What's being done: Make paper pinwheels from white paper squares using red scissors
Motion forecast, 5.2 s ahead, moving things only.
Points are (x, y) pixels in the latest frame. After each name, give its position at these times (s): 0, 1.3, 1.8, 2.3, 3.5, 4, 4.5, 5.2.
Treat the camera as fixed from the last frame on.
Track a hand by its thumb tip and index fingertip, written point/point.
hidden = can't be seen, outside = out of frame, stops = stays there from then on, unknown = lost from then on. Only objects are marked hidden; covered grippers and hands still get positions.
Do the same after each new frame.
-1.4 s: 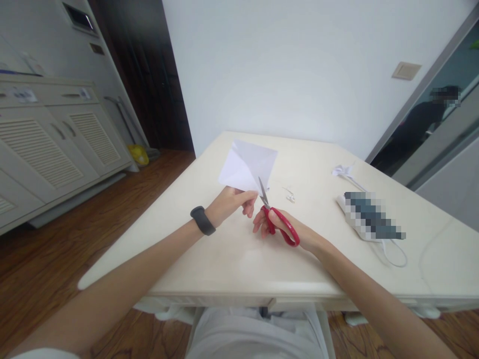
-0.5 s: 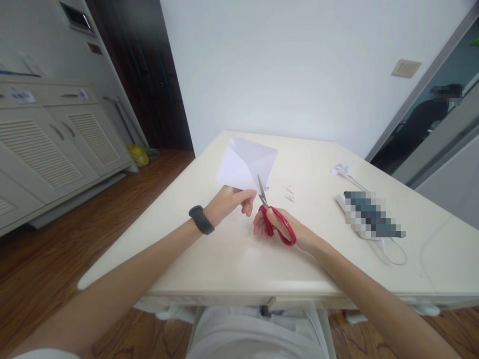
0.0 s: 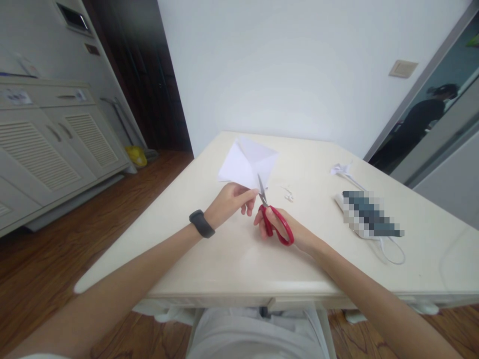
creased white paper square: (249, 165) (258, 160) stops
left hand: (259, 191)/(255, 205) (242, 175)/(240, 192) stops

